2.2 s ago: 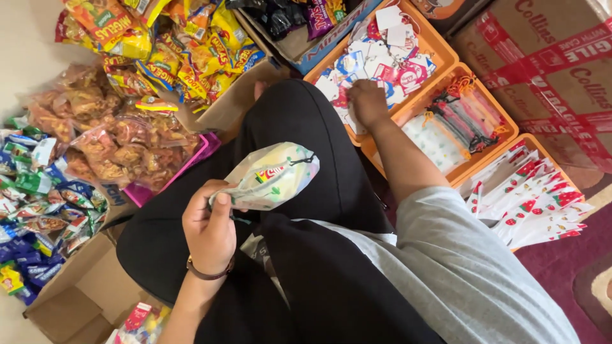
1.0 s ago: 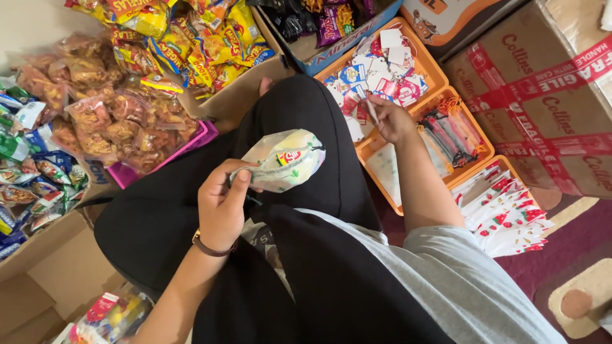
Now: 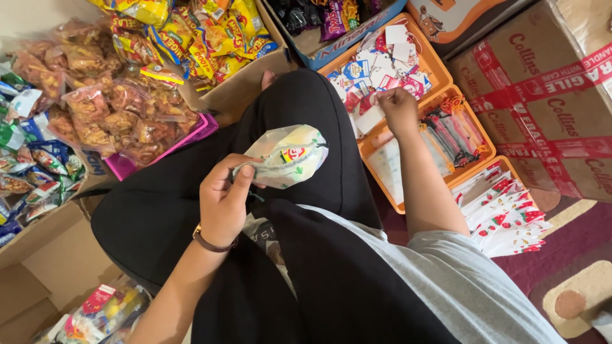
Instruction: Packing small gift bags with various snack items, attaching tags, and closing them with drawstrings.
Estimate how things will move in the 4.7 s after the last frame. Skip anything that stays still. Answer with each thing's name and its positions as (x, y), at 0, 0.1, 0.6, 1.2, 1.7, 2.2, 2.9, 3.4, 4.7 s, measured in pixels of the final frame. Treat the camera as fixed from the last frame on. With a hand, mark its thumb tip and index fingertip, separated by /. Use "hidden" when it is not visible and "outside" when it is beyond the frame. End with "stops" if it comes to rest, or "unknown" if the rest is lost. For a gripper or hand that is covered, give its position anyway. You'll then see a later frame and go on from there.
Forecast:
translucent drawstring gift bag with green print: (286, 157) (286, 157) (282, 161) (276, 163) (275, 165) (276, 165) (273, 170) (277, 171) (218, 282)
pink and white paper gift tag: (382, 97) (387, 89) (338, 134) (314, 131) (319, 149) (318, 153) (318, 151) (322, 148) (242, 262)
left hand: (248, 165)/(258, 166) (249, 165)/(259, 166) (250, 167)/(257, 165) (241, 168)/(251, 166) (243, 171)/(251, 166) (242, 171)/(251, 167) (239, 179)/(242, 169) (189, 209)/(203, 212) (191, 274)/(216, 267)
right hand: (376, 95)/(378, 97) (378, 93)/(381, 91) (347, 133)/(325, 112) (329, 143)/(319, 128) (317, 150)/(309, 136) (326, 143)/(322, 129) (368, 141)/(378, 117) (389, 105)/(404, 91) (253, 239)/(218, 209)

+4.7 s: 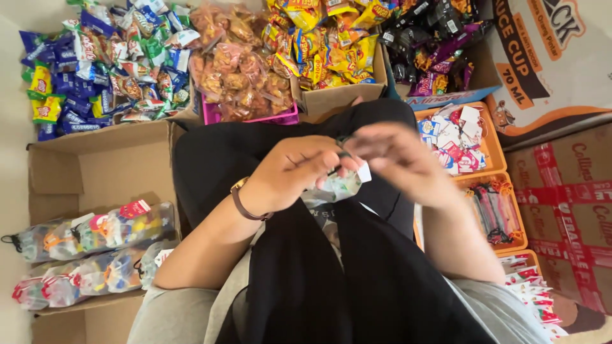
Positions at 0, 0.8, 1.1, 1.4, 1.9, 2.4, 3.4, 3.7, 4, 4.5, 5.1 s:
translucent drawstring gift bag with green print: (335, 182) (323, 181) (338, 174) (338, 170) (341, 163) (328, 146) (343, 178) (342, 175) (332, 171) (316, 158) (321, 168)
pink and white paper gift tag: (363, 172) (370, 177) (373, 179) (370, 177) (364, 174) (359, 170) (378, 183) (363, 181) (356, 166) (351, 149) (337, 176)
left hand: (337, 155)/(347, 164) (325, 137)/(346, 122) (331, 138)/(343, 101) (336, 147)/(350, 108) (330, 139)/(340, 108) (295, 102)/(298, 86) (320, 173)/(323, 161) (350, 181)/(361, 162) (334, 170)/(347, 139) (318, 151)/(322, 118) (322, 159)/(329, 123)
right hand: (372, 163)/(359, 130) (333, 168)/(332, 171) (349, 163)/(346, 168) (343, 157)/(356, 154) (350, 141)/(344, 139) (359, 166)/(355, 163) (344, 150)/(345, 143) (350, 140)/(357, 121) (377, 105)/(386, 81) (341, 154)/(339, 132) (320, 193)/(324, 129)

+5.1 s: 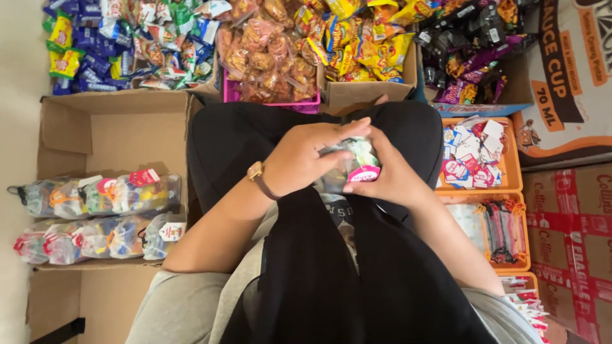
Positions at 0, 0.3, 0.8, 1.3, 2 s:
translucent drawstring gift bag with green print: (348, 164) (349, 163) (295, 140) (132, 172) (174, 196)
pink and white paper gift tag: (363, 175) (369, 168) (312, 139) (138, 159) (178, 189)
left hand: (353, 155)/(368, 119) (348, 184)/(358, 121) (289, 134)/(289, 104) (125, 171)/(104, 166) (165, 206)/(152, 192)
right hand: (342, 190)/(355, 125) (347, 173)/(355, 135) (405, 124)/(401, 96) (422, 96)/(415, 94) (391, 98)/(386, 96)

